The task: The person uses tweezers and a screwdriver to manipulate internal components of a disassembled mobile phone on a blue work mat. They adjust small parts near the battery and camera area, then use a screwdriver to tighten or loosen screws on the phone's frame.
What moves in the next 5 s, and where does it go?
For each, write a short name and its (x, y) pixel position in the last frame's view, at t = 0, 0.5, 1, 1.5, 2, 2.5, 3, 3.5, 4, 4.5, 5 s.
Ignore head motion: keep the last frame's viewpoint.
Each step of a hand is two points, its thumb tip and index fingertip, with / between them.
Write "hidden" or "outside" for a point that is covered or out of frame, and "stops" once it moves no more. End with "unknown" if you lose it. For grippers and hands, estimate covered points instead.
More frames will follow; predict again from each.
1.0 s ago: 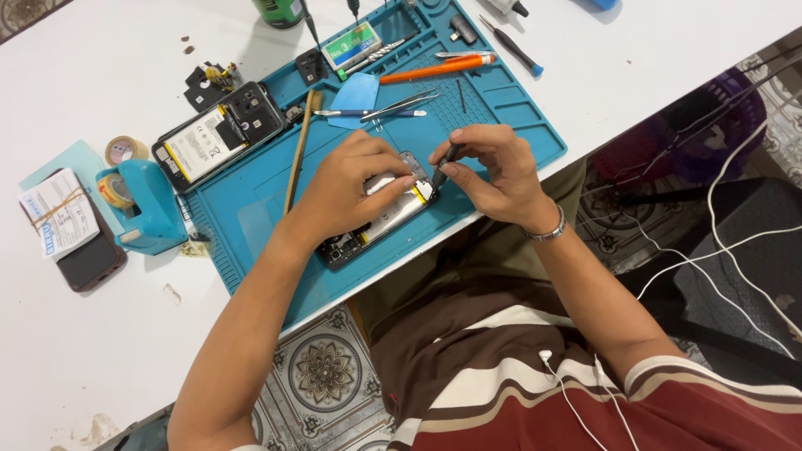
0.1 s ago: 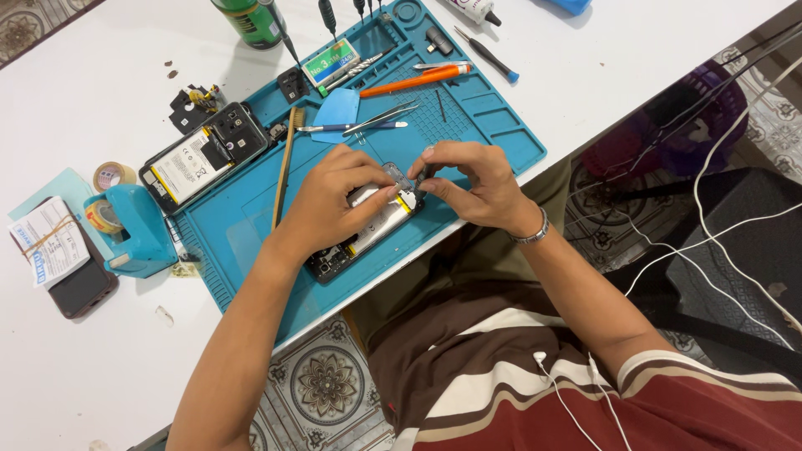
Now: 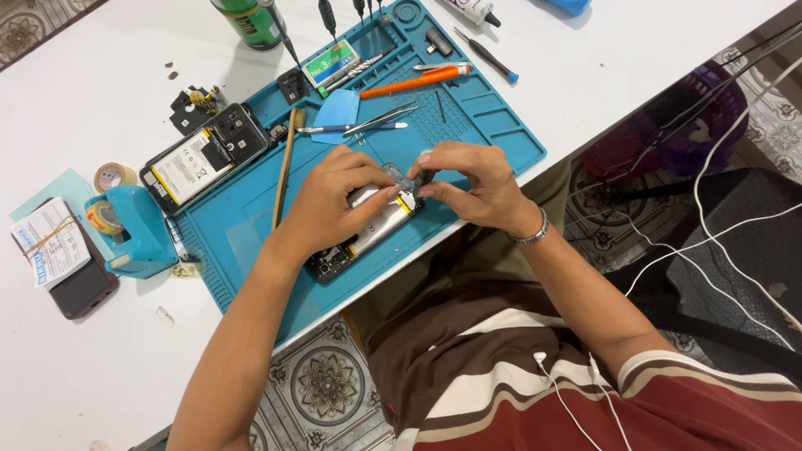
opened phone with white battery and black tape: (361, 225) (361, 225) (361, 225) (361, 225) (361, 225) (360, 221) (356, 227) (354, 228) (361, 227) (361, 225) (338, 203)
dark gray precision screwdriver: (420, 177) (416, 193) (415, 195) (417, 194) (417, 192) (417, 191) (412, 207) (389, 222) (417, 197) (449, 168) (452, 165)
left hand: (393, 196)/(392, 185) (391, 193)/(392, 183) (348, 154)/(344, 149) (292, 127)/(290, 122) (334, 152)/(319, 157) (387, 221)/(341, 194) (387, 230)/(339, 205) (387, 227)/(338, 207) (391, 245)/(336, 204) (392, 242)/(340, 197) (340, 170)/(320, 129)
right hand: (423, 194)/(421, 160) (424, 207)/(416, 180) (420, 212)/(414, 180) (422, 220)/(417, 179) (419, 208)/(419, 172) (411, 207)/(419, 173) (405, 218)/(409, 191) (391, 229)/(384, 216) (413, 209)/(421, 180) (444, 172)/(469, 130) (449, 167)/(472, 125)

